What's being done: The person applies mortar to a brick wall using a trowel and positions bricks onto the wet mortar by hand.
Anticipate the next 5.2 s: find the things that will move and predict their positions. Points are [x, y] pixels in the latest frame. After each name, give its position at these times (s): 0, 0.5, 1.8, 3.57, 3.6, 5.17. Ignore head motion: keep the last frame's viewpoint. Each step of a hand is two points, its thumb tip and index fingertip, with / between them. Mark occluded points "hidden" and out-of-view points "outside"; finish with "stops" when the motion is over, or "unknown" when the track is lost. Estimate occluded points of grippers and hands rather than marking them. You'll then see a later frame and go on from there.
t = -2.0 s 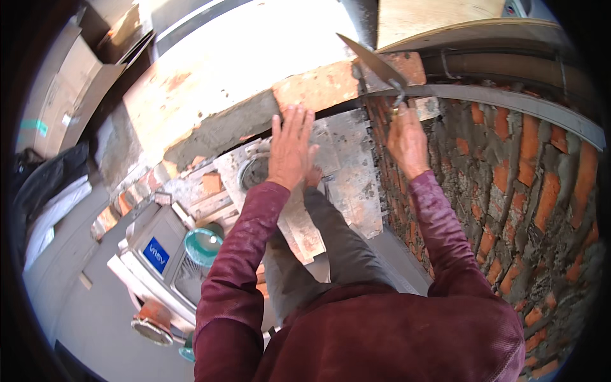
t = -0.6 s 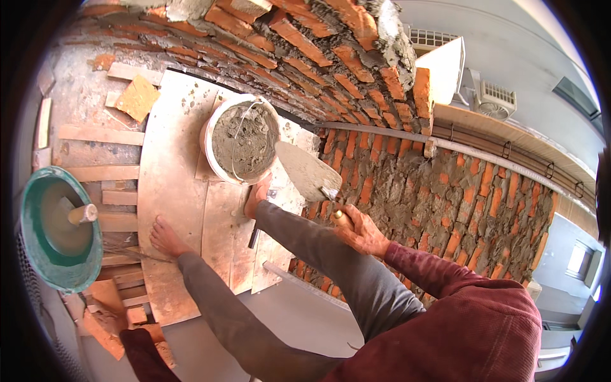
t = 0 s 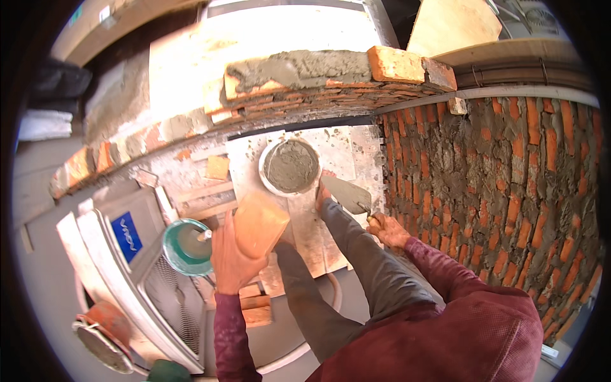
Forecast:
large steel trowel with wooden handle: [351, 199] [392, 190] [405, 13] [403, 23] [404, 20] [213, 112]
orange clay brick: [260, 224] [354, 47] [343, 56] [335, 52] [334, 52] [328, 55]
left hand: [262, 253]/[229, 210] [323, 67]/[332, 29] [314, 75]/[314, 33] [337, 88]/[336, 65] [337, 87]/[336, 63] [301, 273]/[286, 259]
right hand: [368, 229]/[374, 221] [401, 221]/[401, 213] [379, 31]/[384, 27] [369, 42]/[373, 36] [368, 43]/[373, 38] [220, 134]/[226, 148]

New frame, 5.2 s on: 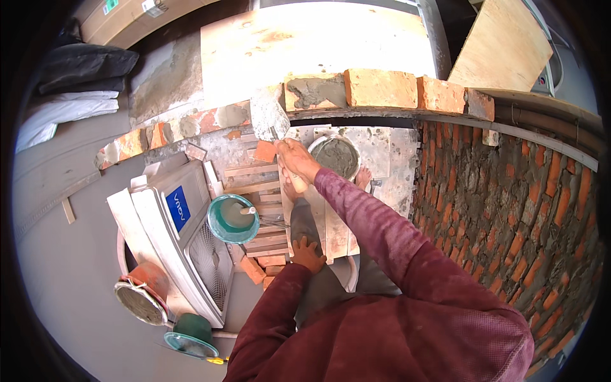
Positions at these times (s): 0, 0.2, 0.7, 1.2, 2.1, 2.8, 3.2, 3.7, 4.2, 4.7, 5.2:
large steel trowel with wooden handle: [271, 122] [279, 117] [293, 115] [305, 116] [312, 120] [309, 110] [319, 123] [350, 101] [320, 76] [290, 107] [313, 124]
left hand: [325, 257]/[315, 243] [319, 256]/[310, 244] [320, 255]/[310, 244] [317, 254]/[309, 243] [315, 255]/[308, 244] [311, 258]/[305, 247] [313, 257]/[307, 247] [313, 253]/[307, 244] [316, 250]/[309, 243] [309, 250]/[303, 243] [307, 253]/[301, 245]
right hand: [277, 143]/[281, 154] [286, 135]/[286, 148] [295, 135]/[292, 145] [304, 133]/[299, 142] [317, 137]/[316, 148] [337, 132]/[324, 147] [326, 154]/[322, 167] [369, 145]/[378, 140] [334, 114]/[342, 122] [286, 134]/[282, 143] [303, 152]/[307, 150]

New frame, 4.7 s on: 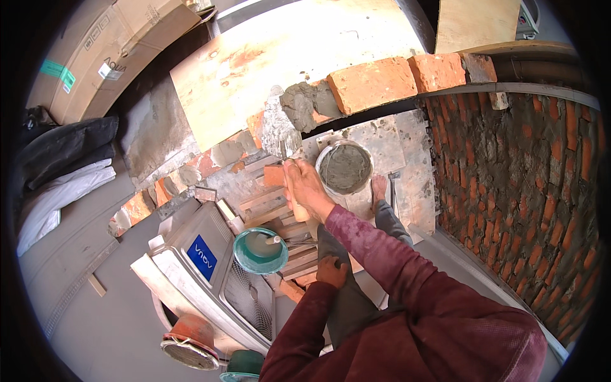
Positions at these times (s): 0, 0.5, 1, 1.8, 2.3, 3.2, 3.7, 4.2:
large steel trowel with wooden handle: [282, 132] [313, 140] [329, 179] [336, 151] [371, 185] [381, 231] [388, 228] [393, 224]
teal plastic bucket of water: [260, 251] [260, 251] [260, 251] [260, 251] [260, 251] [285, 241] [333, 234] [347, 224]
left hand: [344, 264]/[336, 258] [342, 268]/[334, 261] [353, 274]/[345, 267] [357, 276]/[349, 267] [343, 266]/[338, 263] [299, 265]/[294, 261] [331, 264]/[324, 259] [335, 256]/[326, 251]
right hand: [286, 163]/[285, 172] [310, 175]/[314, 169] [356, 201]/[351, 212] [344, 194]/[342, 194] [388, 196]/[389, 206] [390, 249]/[393, 254] [391, 249]/[392, 254] [396, 245]/[395, 251]

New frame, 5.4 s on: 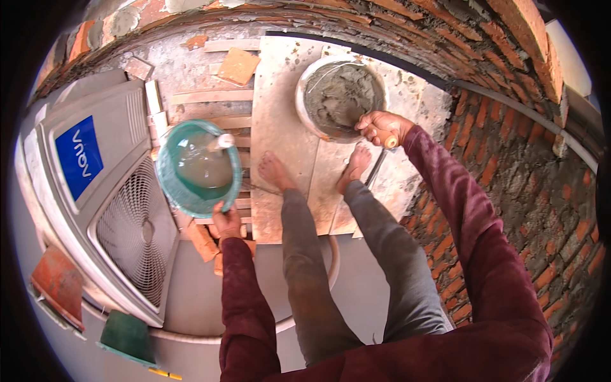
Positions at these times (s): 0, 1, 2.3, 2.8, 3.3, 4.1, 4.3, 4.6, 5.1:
large steel trowel with wooden handle: [358, 115] [358, 114] [356, 108] [357, 110] [342, 116] [366, 117] [373, 95] [335, 105] [352, 107]
teal plastic bucket of water: [200, 168] [172, 170] stops
left hand: [221, 205]/[217, 198] [222, 199]/[222, 196] [335, 276]/[320, 262] stops
right hand: [361, 128]/[359, 129] [372, 134]/[378, 143] [359, 134]/[360, 131] [364, 128]/[366, 124] [367, 133]/[365, 136] [390, 136]/[389, 127] [385, 121]/[386, 115] [358, 114]/[347, 118] [371, 147]/[361, 131]

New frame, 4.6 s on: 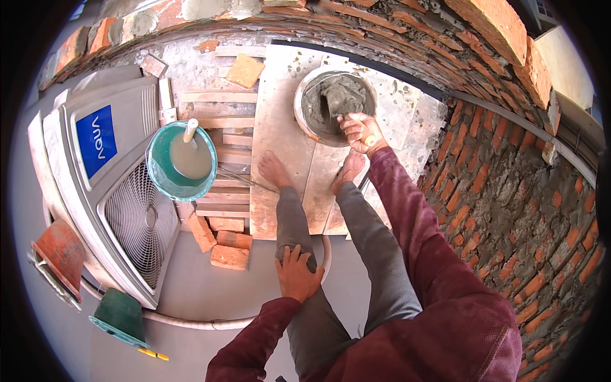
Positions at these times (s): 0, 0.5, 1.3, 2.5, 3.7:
large steel trowel with wooden handle: [329, 111] [346, 113] [366, 112] [398, 109] [406, 25]
left hand: [320, 269]/[307, 255] [321, 268]/[309, 253] [317, 267]/[304, 253] [323, 256]/[309, 242] [309, 250]/[296, 237]
right hand: [350, 119]/[340, 123] [362, 151]/[353, 135] [374, 140]/[375, 134] [445, 169]/[444, 157] [404, 89]/[399, 102]

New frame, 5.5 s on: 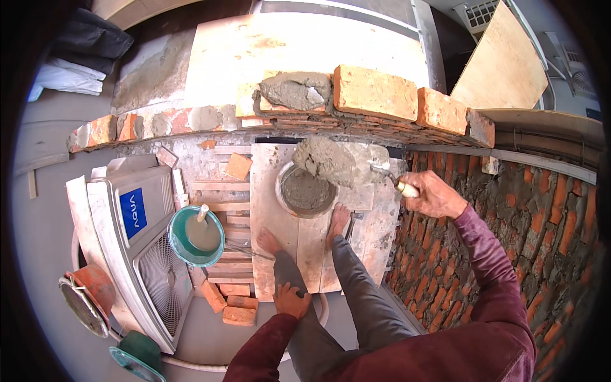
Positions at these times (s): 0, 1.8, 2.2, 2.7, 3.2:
large steel trowel with wooden handle: [355, 164] [318, 200] [331, 183] [334, 191] [287, 217]
orange clay brick: [239, 316] [239, 316] [239, 316] [236, 307] [283, 288]
left hand: [309, 296]/[297, 289] [290, 298]/[286, 295] [256, 314]/[250, 326] [244, 318]/[245, 325] [298, 301]/[284, 285]
right hand: [407, 201]/[404, 190] [347, 215]/[343, 220] [356, 193]/[350, 188] [354, 218]/[347, 207] [318, 286]/[314, 255]

